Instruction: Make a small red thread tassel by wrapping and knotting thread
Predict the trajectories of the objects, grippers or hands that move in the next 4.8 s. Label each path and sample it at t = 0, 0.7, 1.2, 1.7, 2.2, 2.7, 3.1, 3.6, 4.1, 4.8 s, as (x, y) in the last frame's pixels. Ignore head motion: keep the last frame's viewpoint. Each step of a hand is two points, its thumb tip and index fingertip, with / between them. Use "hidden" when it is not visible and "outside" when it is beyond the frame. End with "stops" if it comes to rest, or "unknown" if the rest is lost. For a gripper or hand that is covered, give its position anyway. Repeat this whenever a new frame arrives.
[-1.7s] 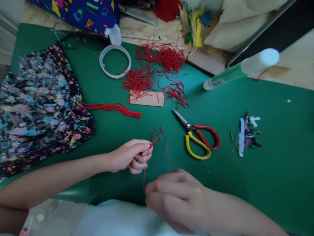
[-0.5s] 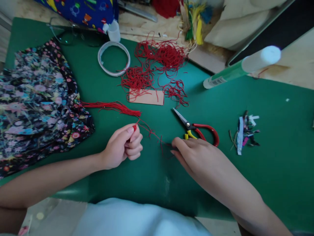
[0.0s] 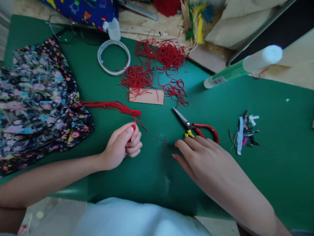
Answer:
small red thread tassel: (133, 127) (143, 134) (148, 141) (150, 147) (151, 147) (151, 146) (152, 148) (151, 150) (152, 149) (153, 156)
short red thread: (164, 142) (163, 138) (152, 160) (152, 151) (155, 148) (156, 141) hidden hidden hidden (156, 153)
left hand: (137, 124)/(131, 141) (146, 131)/(137, 146) (149, 139)/(143, 154) (151, 144)/(146, 159) (152, 146)/(142, 158) (155, 148)/(145, 158) (157, 150)/(144, 159) (155, 152)/(144, 158) (151, 150)/(146, 158) (154, 157)/(138, 163)
right hand: (177, 151)/(180, 154) (167, 138)/(164, 143) (157, 158)/(156, 165) (158, 150)/(157, 156) (156, 153)/(156, 154) (154, 152)/(154, 147) (151, 149)/(156, 154) (154, 147)/(161, 157) (153, 148)/(161, 157) (157, 151)/(157, 152)

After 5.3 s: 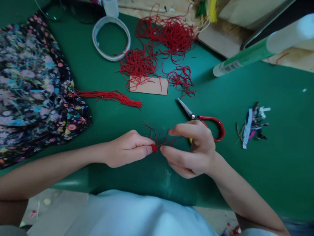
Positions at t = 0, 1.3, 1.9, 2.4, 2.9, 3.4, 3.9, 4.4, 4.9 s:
small red thread tassel: (155, 148) (151, 154) (154, 145) (153, 143) (153, 142) (147, 131) (145, 125) (150, 131) (149, 128)
short red thread: (164, 142) (165, 138) (158, 139) (166, 123) (166, 133) hidden hidden hidden hidden
left hand: (154, 147)/(139, 155) (153, 154)/(145, 166) (154, 146)/(142, 153) (153, 144)/(144, 155) (148, 143)/(152, 146) (147, 131)/(148, 139) (147, 124)/(143, 138) (153, 129)/(144, 143) (152, 126)/(144, 139)
right hand: (171, 149)/(162, 150) (155, 153)/(158, 159) (156, 143)/(156, 148) (151, 150)/(158, 149) (155, 149)/(169, 159) (154, 144)/(161, 157) (156, 142)/(160, 155) (179, 119)/(179, 123) (149, 147)/(150, 136)

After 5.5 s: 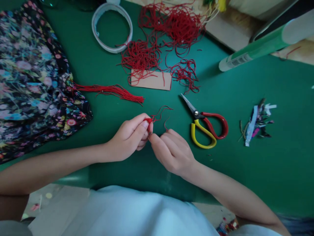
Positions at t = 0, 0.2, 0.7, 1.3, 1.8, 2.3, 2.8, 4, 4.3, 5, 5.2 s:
small red thread tassel: (149, 121) (152, 125) (159, 140) (159, 140) (157, 138) (156, 137) (156, 135) (151, 130) (154, 131) stops
short red thread: (151, 132) (150, 135) hidden hidden hidden (159, 145) (157, 142) (155, 134) (157, 133) (154, 138) (154, 138)
left hand: (152, 120)/(151, 133) (153, 126)/(156, 135) (157, 139)/(153, 150) (155, 141)/(152, 150) (150, 137)/(150, 145) (151, 137)/(148, 144) (152, 136)/(151, 140) (151, 131)/(151, 134) (151, 131)/(152, 133) stops
right hand: (154, 139)/(149, 137) (152, 147)/(148, 140) (163, 132)/(158, 135) (163, 130)/(158, 134) (161, 135)/(159, 143) (151, 142)/(159, 148) (149, 141)/(154, 145) (150, 141)/(154, 143) (154, 139)/(153, 142) (158, 146)/(152, 144) (157, 148)/(151, 145)

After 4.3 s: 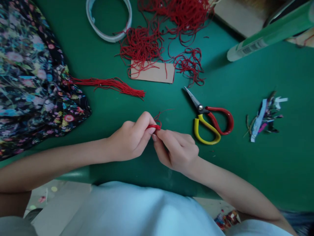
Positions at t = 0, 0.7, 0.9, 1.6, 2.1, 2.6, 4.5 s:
small red thread tassel: (155, 127) (156, 126) (156, 127) (160, 129) (160, 134) (160, 139) (162, 139)
short red thread: (158, 128) (155, 134) (155, 134) (165, 131) (162, 133) (162, 139) hidden
left hand: (153, 127)/(153, 129) (154, 127)/(153, 130) (155, 127)/(152, 131) (156, 129)/(154, 133) (156, 133)/(152, 137) (160, 138)/(154, 139) (161, 140)/(150, 143)
right hand: (155, 135)/(155, 138) (160, 142)/(154, 140) (158, 144)/(153, 142) (162, 144)/(161, 139) (162, 128)/(161, 136) (162, 128)/(163, 138) (163, 129)/(158, 137)

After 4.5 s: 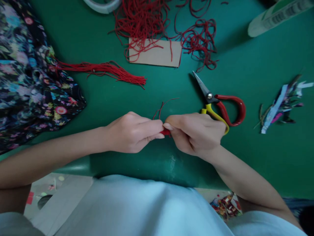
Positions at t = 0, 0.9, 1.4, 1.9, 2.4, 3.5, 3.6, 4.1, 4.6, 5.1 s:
small red thread tassel: (165, 132) (165, 132) (163, 121) (160, 116) (161, 121) (162, 124) (162, 124) (163, 123) (162, 123) (157, 124)
short red thread: hidden (167, 132) (167, 125) (176, 122) (175, 123) hidden hidden hidden hidden hidden
left hand: (164, 133)/(153, 136) (161, 131)/(151, 136) (163, 121)/(154, 131) (160, 115)/(150, 127) (160, 118)/(151, 129) (164, 127)/(160, 131) (164, 127)/(160, 129) (162, 121)/(151, 128) (167, 129)/(152, 125) (165, 130)/(165, 112)
right hand: (167, 121)/(161, 129) (162, 129)/(164, 137) (227, 126)/(166, 141) (159, 128)/(155, 135) (160, 136)/(154, 140) (168, 126)/(159, 125) (170, 122)/(162, 126) (162, 114)/(161, 126) (164, 114)/(163, 125) (168, 118)/(165, 127)

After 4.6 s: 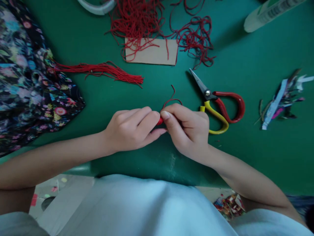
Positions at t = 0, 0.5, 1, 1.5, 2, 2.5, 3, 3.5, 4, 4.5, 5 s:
small red thread tassel: (160, 121) (155, 123) (158, 125) (159, 124) (160, 127) (160, 125) (160, 125) (162, 125) (163, 123) (161, 118) (152, 127)
left hand: (165, 127)/(151, 124) (163, 128)/(163, 110) (154, 118)/(159, 126) (163, 125)/(157, 128) (162, 121)/(154, 131) (159, 123)/(161, 128) (158, 120)/(153, 129) (154, 122)/(157, 126) (158, 122)/(157, 120) (153, 118)/(158, 117) (165, 134)/(171, 112)
right hand: (162, 112)/(161, 123) (166, 116)/(164, 125) (164, 120)/(161, 127) (164, 120)/(160, 126) (165, 119)/(163, 126) (167, 118)/(166, 128) (167, 115)/(164, 124) (164, 117)/(164, 128) (163, 118)/(167, 129) (163, 112)/(164, 125) (161, 123)/(164, 135)

